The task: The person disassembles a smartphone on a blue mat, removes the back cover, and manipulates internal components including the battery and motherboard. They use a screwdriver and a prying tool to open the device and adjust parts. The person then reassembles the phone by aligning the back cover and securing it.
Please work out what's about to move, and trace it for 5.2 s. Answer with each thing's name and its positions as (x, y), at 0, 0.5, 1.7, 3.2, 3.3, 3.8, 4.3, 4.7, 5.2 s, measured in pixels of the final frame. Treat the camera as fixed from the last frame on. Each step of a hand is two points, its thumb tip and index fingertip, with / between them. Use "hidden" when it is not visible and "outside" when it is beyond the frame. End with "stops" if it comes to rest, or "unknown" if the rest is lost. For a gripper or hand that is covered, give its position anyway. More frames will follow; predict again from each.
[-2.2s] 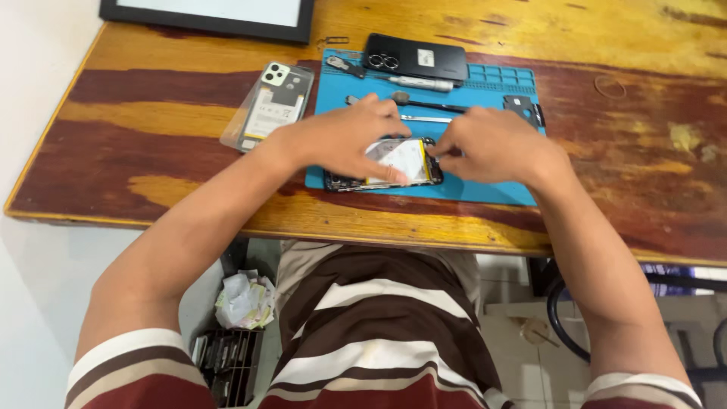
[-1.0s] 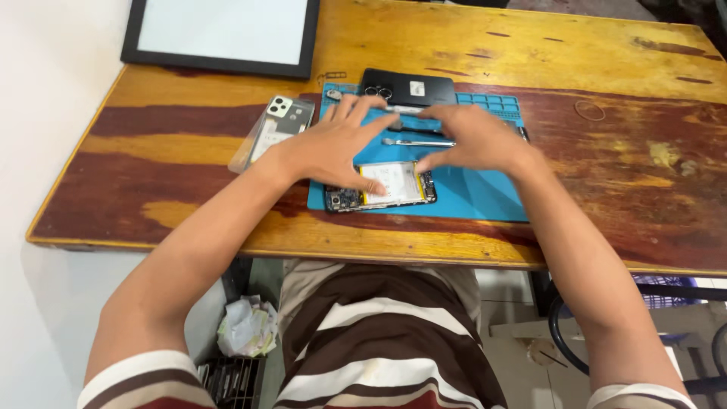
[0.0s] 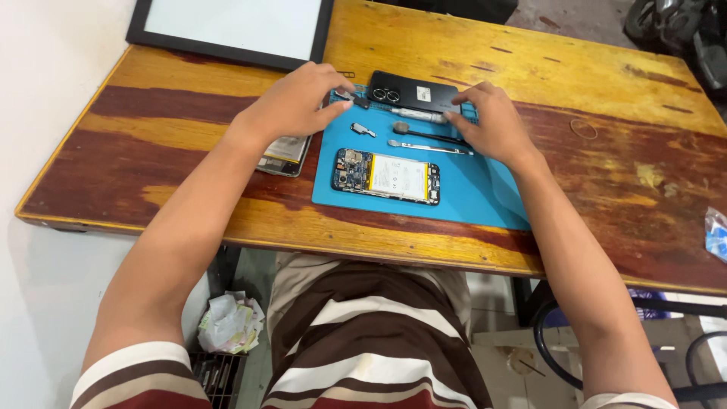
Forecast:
black phone back cover: (415, 94) (415, 100) (413, 131) (451, 106) stops
black plastic phone midframe: hidden hidden hidden (404, 56) (395, 46) (373, 76) (386, 91) (382, 147) (397, 162)
left hand: (350, 108)/(350, 89) (339, 102)/(341, 89) (370, 161)/(372, 97) (362, 88)/(366, 63) (366, 87)/(368, 68) (398, 146)/(394, 142) (368, 124)/(361, 129) (344, 125)/(327, 113) (342, 194)/(361, 132)
right hand: (449, 117)/(456, 104) (448, 124)/(447, 104) (466, 148)/(454, 119) (457, 111)/(471, 87) (443, 112)/(452, 80) (396, 158)/(413, 82) (422, 150)/(425, 100) (436, 182)/(419, 131) (449, 191)/(429, 143)

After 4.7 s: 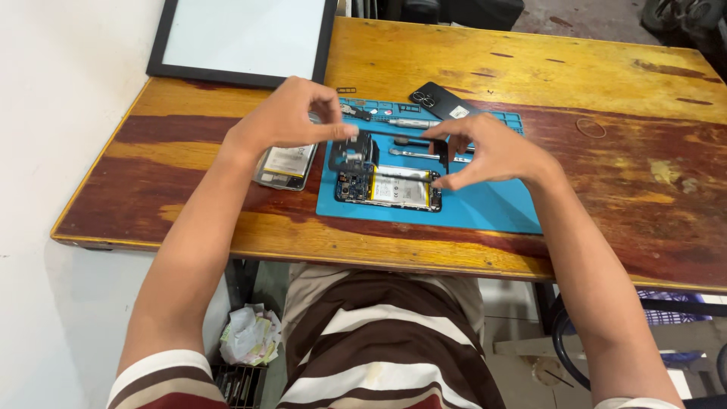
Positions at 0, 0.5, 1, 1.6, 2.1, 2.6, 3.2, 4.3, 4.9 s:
black plastic phone midframe: (389, 156) (404, 169) (393, 179) (390, 185) (388, 186) (389, 184) (390, 181) (385, 178) (396, 165)
small silver and black speaker module: (368, 142) (368, 142) (368, 142) (368, 142) (368, 142) (368, 142) (368, 142) (395, 126) (407, 122)
left hand: (351, 136)/(335, 125) (351, 203)/(367, 142) (340, 204)/(353, 156) (338, 207)/(352, 159) (336, 206)/(347, 160) (338, 206)/(357, 153) (347, 190)/(361, 152) (382, 130)/(384, 120) (384, 203)/(401, 137)
right hand: (443, 186)/(425, 138) (456, 195)/(435, 149) (439, 212)/(429, 161) (439, 216)/(427, 163) (436, 218)/(424, 163) (435, 218)/(420, 166) (439, 215)/(428, 164) (414, 157)/(410, 142) (423, 121)/(420, 123)

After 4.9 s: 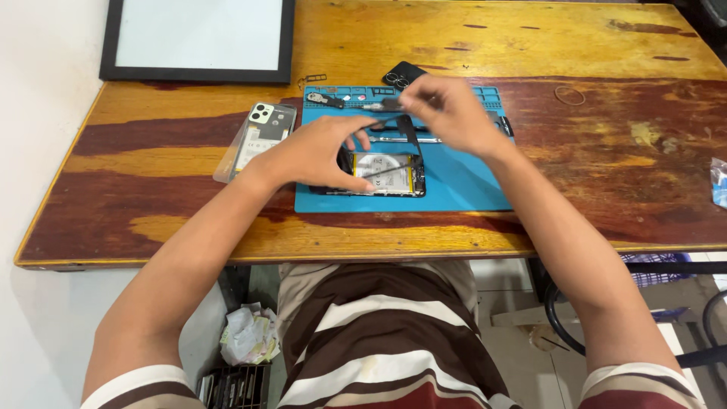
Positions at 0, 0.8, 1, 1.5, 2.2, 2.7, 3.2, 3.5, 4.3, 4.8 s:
black plastic phone midframe: (377, 151) (365, 143) stops
small silver and black speaker module: (384, 106) (426, 171) (425, 171) (421, 180) (420, 186) (419, 180) stops
left hand: (368, 192)/(380, 122) (347, 182)/(360, 115) (346, 182)/(360, 116) (347, 183)/(361, 117) stops
right hand: (402, 102)/(399, 105) (426, 166)/(431, 167) (425, 168)/(432, 167) (420, 178)/(424, 174) (430, 209)/(431, 179) (422, 202)/(421, 168) stops

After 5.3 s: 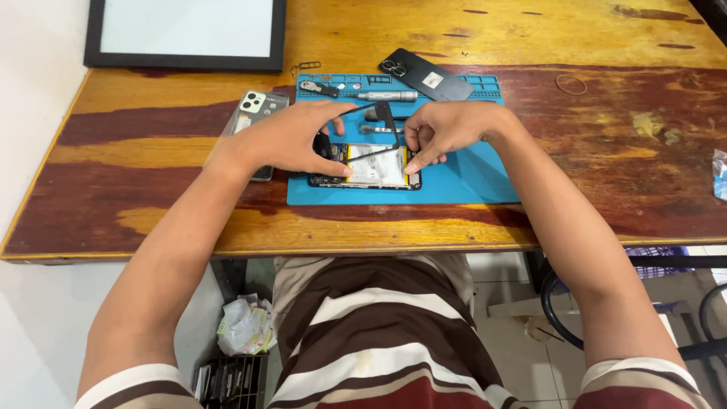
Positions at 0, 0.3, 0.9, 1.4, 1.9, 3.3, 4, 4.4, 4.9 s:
black plastic phone midframe: (361, 133) (364, 132) (363, 136) (363, 134) (366, 140) (365, 164) stops
left hand: (345, 177)/(356, 106) (347, 177)/(357, 110) (344, 178)/(357, 109) (347, 179)/(355, 108) (350, 178)/(368, 102) (314, 190)/(328, 138) (314, 190)/(326, 138) (313, 193)/(338, 136) (325, 199)/(351, 141)
right hand: (412, 176)/(423, 158) (411, 180)/(422, 157) (412, 190)/(421, 159) (412, 190)/(421, 156) (408, 171)/(414, 119) (399, 196)/(397, 141) (396, 196)/(394, 143) (395, 198)/(390, 143) (410, 201)/(396, 144)

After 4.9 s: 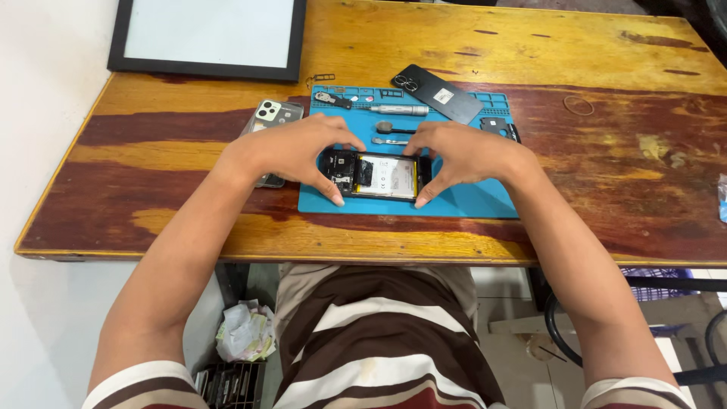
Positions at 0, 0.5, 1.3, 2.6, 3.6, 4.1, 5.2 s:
opened smartphone with exposed battery: (377, 176) (376, 177) (376, 176) (375, 161) (349, 178) stops
flat metal prying tool: (392, 142) (392, 142) (392, 142) (392, 142) (392, 142) (422, 145) (457, 119)
left hand: (338, 206)/(364, 149) (337, 204)/(359, 147) (335, 206)/(358, 154) (347, 189)/(364, 146) (374, 128)/(358, 125) (372, 136)/(354, 127) (346, 221)/(378, 137)
right hand: (422, 210)/(409, 152) (422, 207)/(408, 150) (422, 209)/(411, 156) (410, 182)/(406, 160) (411, 156)/(414, 152) (428, 154)/(423, 141) (428, 150)/(410, 122)

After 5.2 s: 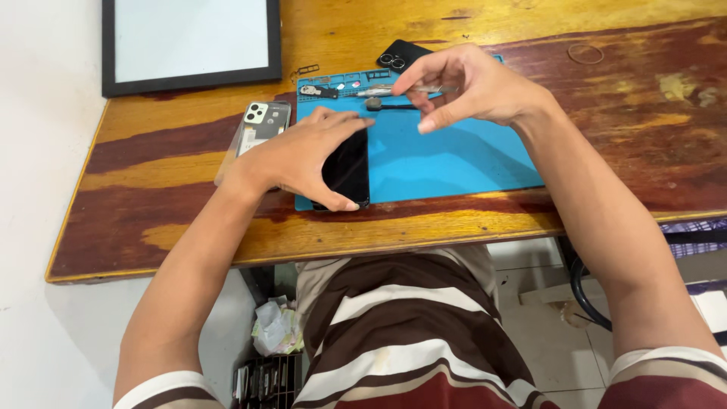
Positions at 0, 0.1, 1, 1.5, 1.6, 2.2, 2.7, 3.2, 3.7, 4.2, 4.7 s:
opened smartphone with exposed battery: (346, 166) (347, 165) (348, 168) (351, 166) (350, 167) (350, 160) (352, 160) (363, 163) (357, 164) (345, 162) (342, 154)
flat metal prying tool: (432, 87) (435, 74) (399, 95) (390, 97) (390, 93) (390, 87) (384, 92) (379, 85) (387, 83) (386, 116) (395, 78)
left hand: (348, 209)/(370, 117) (348, 211)/(366, 116) (350, 218)/(363, 110) (351, 216)/(371, 116) (351, 215)/(371, 117) (349, 207)/(374, 111) (350, 208)/(372, 114) (361, 224)/(363, 96) (354, 221)/(364, 97) (363, 189)/(314, 117) (350, 155)/(308, 106)
right hand: (421, 123)/(399, 95) (412, 97)/(404, 94) (384, 100)/(381, 114) (379, 109)/(386, 120) (376, 106)/(381, 117) (378, 87)/(382, 110) (375, 89)/(378, 108) (371, 89)/(374, 104) (382, 87)/(398, 98) (369, 122)/(399, 134) (381, 96)/(393, 117)

